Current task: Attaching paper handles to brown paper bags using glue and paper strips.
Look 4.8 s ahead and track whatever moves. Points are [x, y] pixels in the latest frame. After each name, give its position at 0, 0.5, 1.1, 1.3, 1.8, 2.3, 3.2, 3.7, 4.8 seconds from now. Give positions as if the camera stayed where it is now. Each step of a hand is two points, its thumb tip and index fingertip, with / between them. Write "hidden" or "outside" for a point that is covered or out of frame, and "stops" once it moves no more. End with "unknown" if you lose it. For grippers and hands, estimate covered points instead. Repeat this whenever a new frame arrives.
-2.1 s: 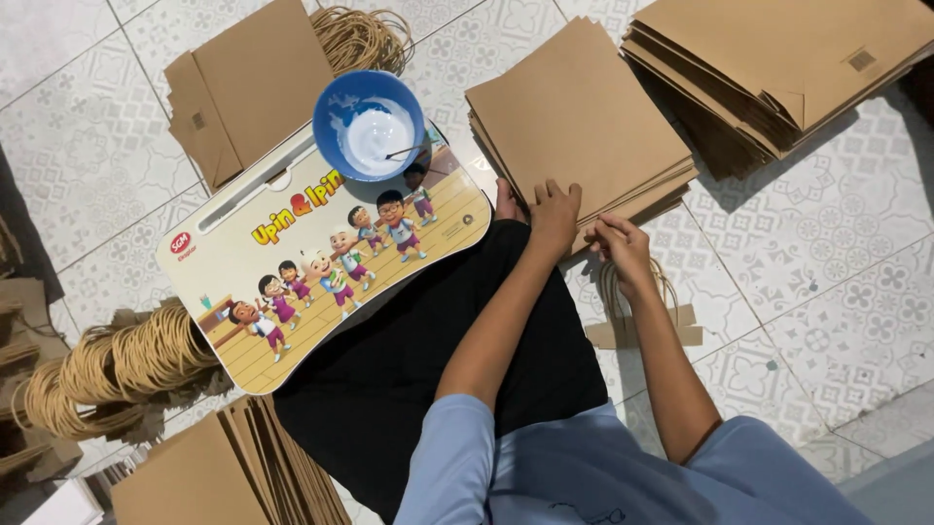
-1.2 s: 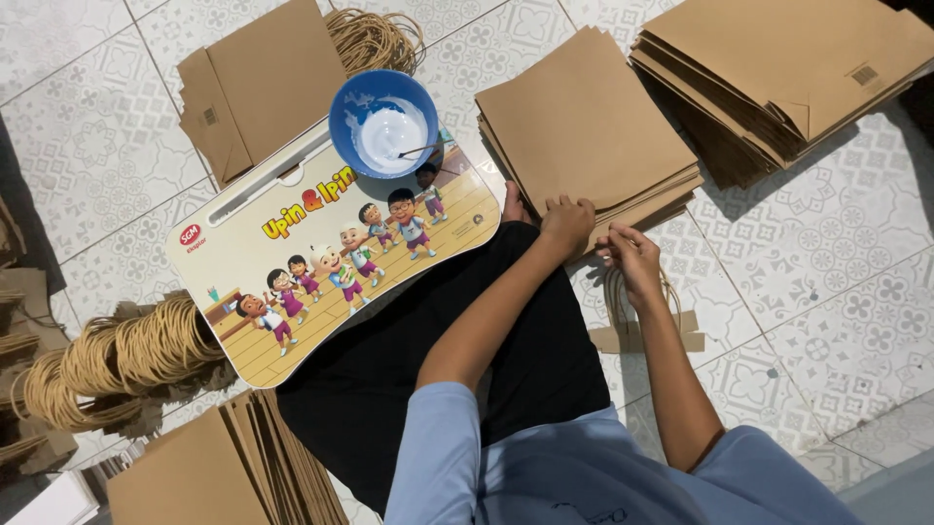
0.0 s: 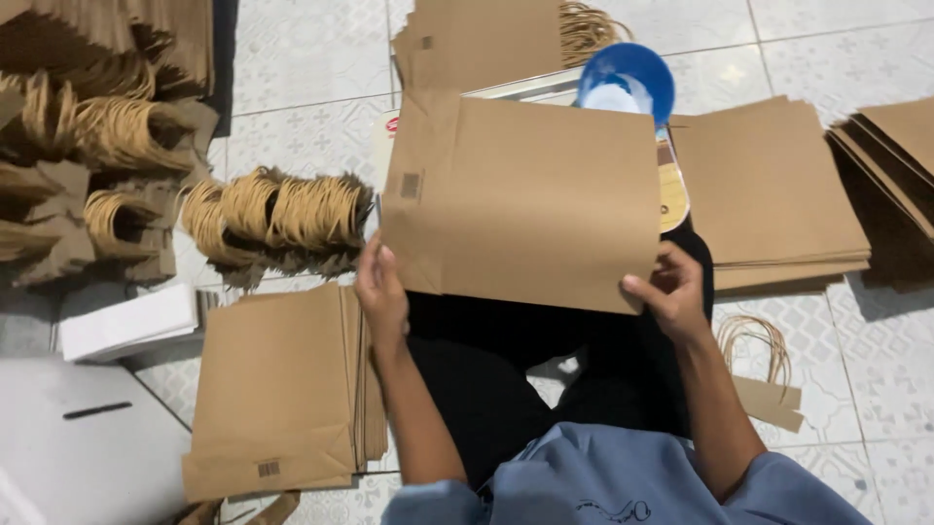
brown paper bag: [522, 201] [439, 160] [447, 140] [441, 137] [461, 134] stops
twisted paper handle with strip: hidden hidden hidden hidden hidden hidden hidden [742, 360] [811, 341]
twisted paper handle with strip: hidden hidden hidden hidden hidden hidden hidden [740, 361] [779, 338]
left hand: [389, 249]/[380, 232] [436, 187]/[367, 184] [422, 182]/[392, 154] [468, 207]/[446, 184] [467, 208]/[447, 181] [471, 207]/[455, 195] [736, 350]/[706, 349] [680, 368]/[686, 370] [727, 347]/[751, 332]
right hand: [625, 286]/[641, 264] [468, 250]/[472, 240] [501, 196]/[504, 162] [496, 192]/[497, 166] [497, 195]/[504, 170] [569, 200]/[577, 193] [736, 397]/[743, 370] [739, 396]/[745, 371] [797, 378]/[795, 348]

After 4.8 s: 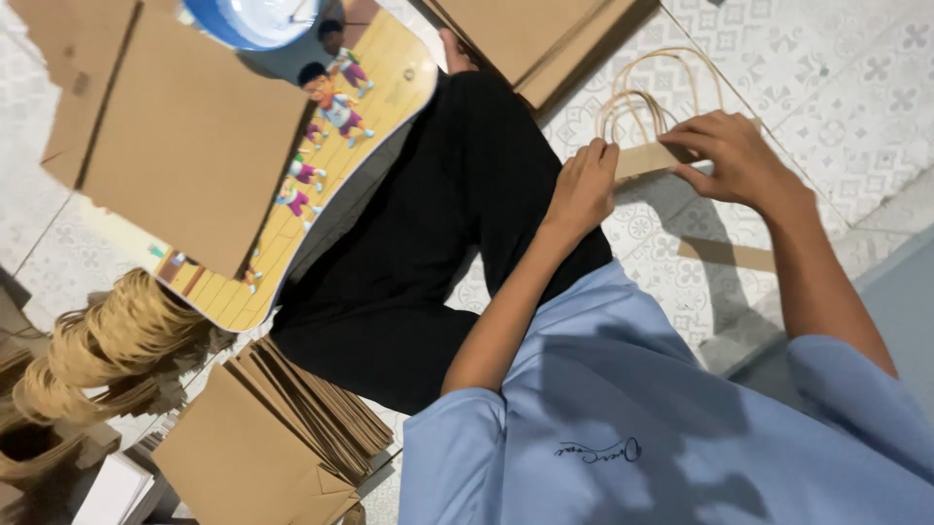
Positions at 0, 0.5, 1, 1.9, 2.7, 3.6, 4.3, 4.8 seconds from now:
twisted paper handle with strip: [674, 124] [368, 119] [202, 151] [194, 167] [212, 142] [225, 136] stops
twisted paper handle with strip: [642, 143] [389, 176] [222, 170] [208, 191] [215, 173] stops
thin glue applicator stick: [309, 37] [309, 37] [309, 37] [309, 37] [309, 37] outside [323, 6] outside
left hand: [604, 180]/[615, 152] [367, 238]/[325, 215] [225, 231]/[185, 216] [217, 221]/[211, 217] [232, 218]/[227, 214] [248, 214]/[232, 211] stops
right hand: [680, 170]/[664, 141] [436, 158]/[385, 146] [262, 182]/[216, 168] [245, 197]/[197, 163] outside outside outside outside

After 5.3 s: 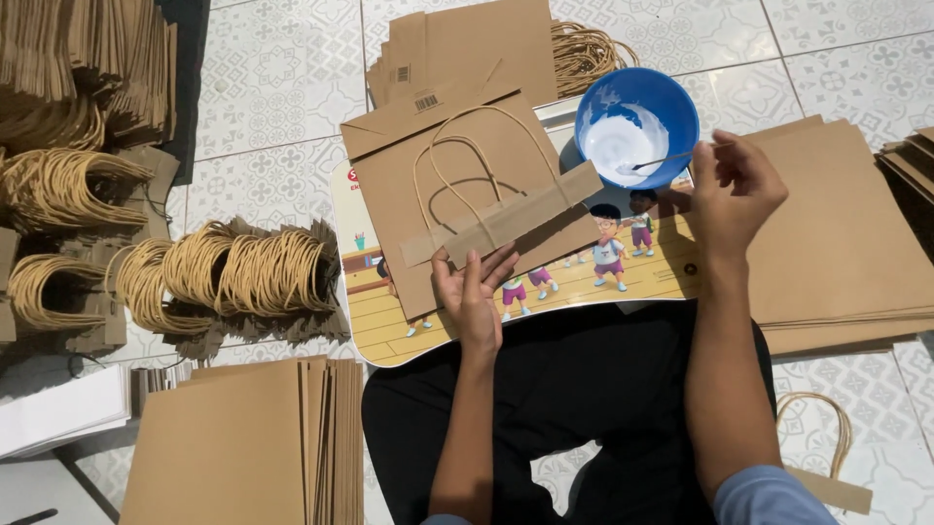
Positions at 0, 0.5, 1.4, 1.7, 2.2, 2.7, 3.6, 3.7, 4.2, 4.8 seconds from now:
thin glue applicator stick: [677, 157] [687, 148] [712, 131] [648, 152] [547, 195] [550, 195] [582, 181] [554, 195] [599, 174] [618, 170]
left hand: [474, 256]/[455, 241] [473, 255]/[457, 242] [469, 247]/[448, 218] stops
right hand: [701, 148]/[714, 135] [726, 137]/[736, 138] [765, 131]/[765, 133] [685, 146]/[695, 133] [573, 180]/[582, 166] [583, 178]/[592, 163] [609, 171]/[621, 157] [582, 182]/[592, 167] [637, 159]/[650, 147] [661, 154]/[674, 143]

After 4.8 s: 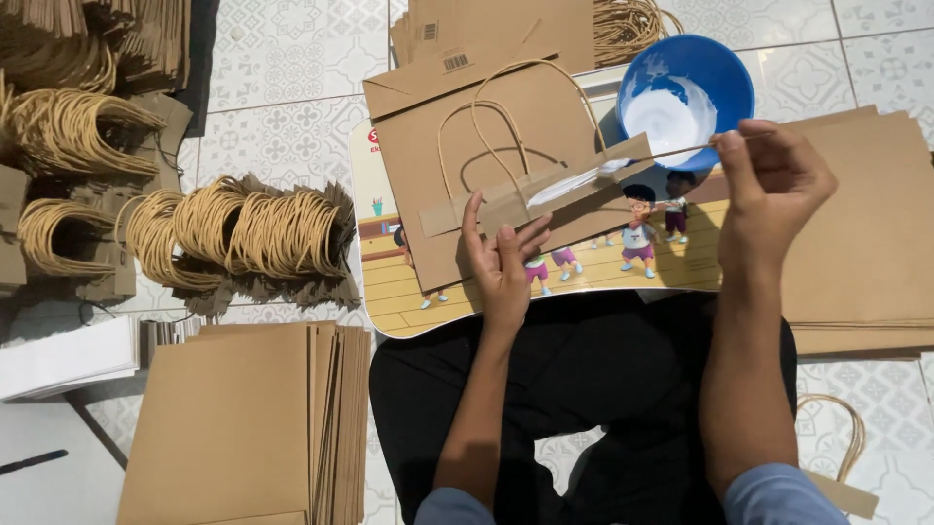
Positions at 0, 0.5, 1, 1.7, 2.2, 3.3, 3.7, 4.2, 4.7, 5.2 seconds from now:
thin glue applicator stick: [671, 153] [715, 143] [733, 144] [775, 132] [781, 132] [697, 148] [576, 183] [565, 188] [699, 145] [692, 145]
right hand: [725, 138]/[742, 128] [762, 133]/[783, 124] [754, 140]/[765, 127] [835, 127]/[845, 125] [837, 128]/[848, 126] [747, 128]/[761, 120] [616, 168]/[629, 155] [605, 171]/[615, 159] [750, 129]/[771, 118] [736, 132]/[756, 118]

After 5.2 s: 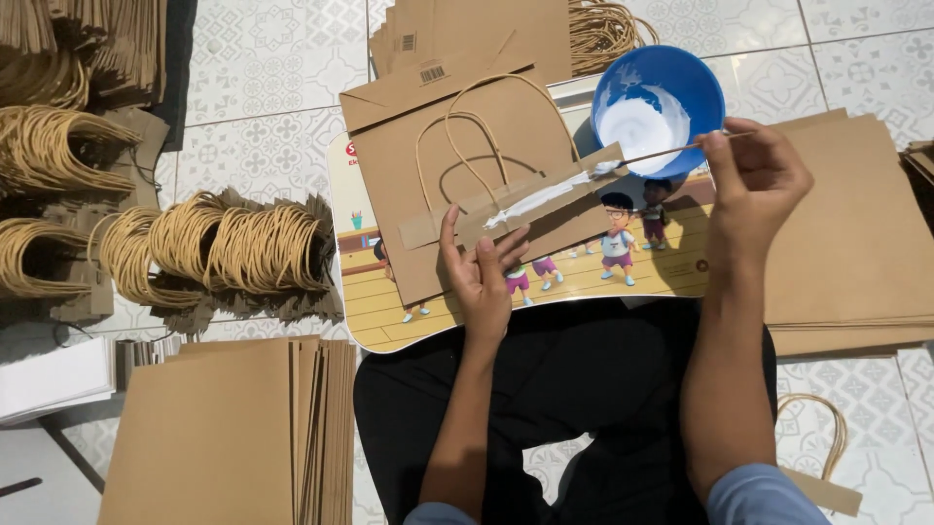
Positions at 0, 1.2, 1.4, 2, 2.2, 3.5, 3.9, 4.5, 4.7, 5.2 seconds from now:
twisted paper handle with strip: [525, 162] [520, 164] [522, 166] [524, 166] [525, 167] [527, 171] [530, 170] [531, 170] [528, 172] [541, 179]
thin glue applicator stick: [667, 152] [553, 197] [551, 198] [554, 199] [654, 161] [664, 157] [672, 158] [664, 160] [656, 162] [685, 141]
right hand: [709, 138]/[728, 124] [598, 175]/[611, 164] [595, 177]/[608, 160] [599, 181]/[611, 164] [694, 148]/[713, 129] [704, 145]/[724, 129] [716, 144]/[736, 130] [706, 148]/[727, 124] [694, 149]/[715, 126] [727, 138]/[753, 116]

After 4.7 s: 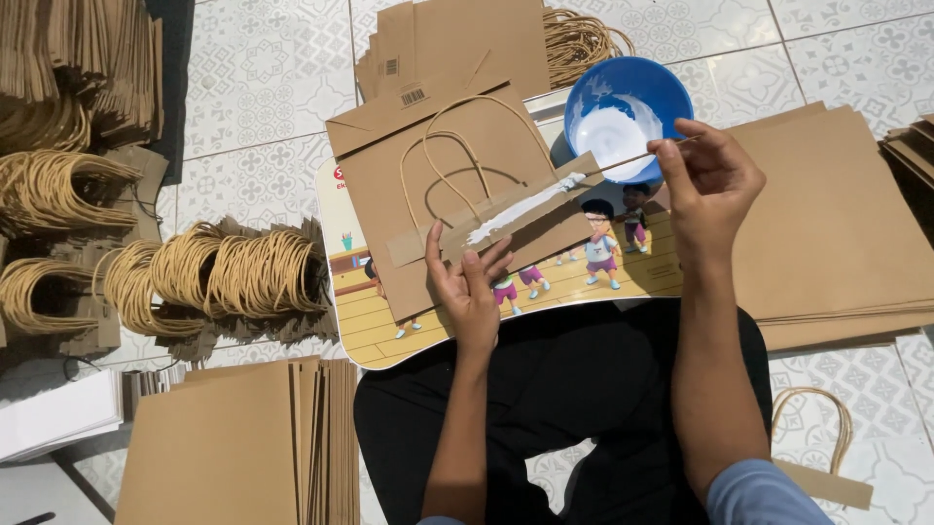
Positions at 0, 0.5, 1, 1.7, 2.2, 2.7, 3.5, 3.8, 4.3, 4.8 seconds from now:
brown paper bag: [448, 197] [448, 197] [448, 197] [428, 168] [432, 171] [436, 171] [432, 173] stops
twisted paper handle with strip: [504, 179] [516, 186] [547, 301] [586, 148] [581, 125] [477, 334] [498, 275] [490, 274] stops
thin glue applicator stick: [628, 162] [653, 141] stops
left hand: [471, 254]/[437, 224] [476, 255]/[443, 221] [470, 271]/[449, 222] [438, 281]/[416, 246] [414, 254]/[410, 247] [392, 258]/[392, 250] [398, 254]/[397, 256] [399, 254]/[398, 259] [405, 261]/[402, 269] [414, 264]/[405, 270]
right hand: [660, 147]/[677, 124] [691, 135]/[713, 113] [604, 216]/[594, 229] [691, 144]/[676, 142] [661, 232]/[653, 238] [515, 434]/[511, 428] [505, 351]/[498, 347] [493, 348]/[484, 346] [478, 354]/[478, 346] [486, 355]/[481, 343]

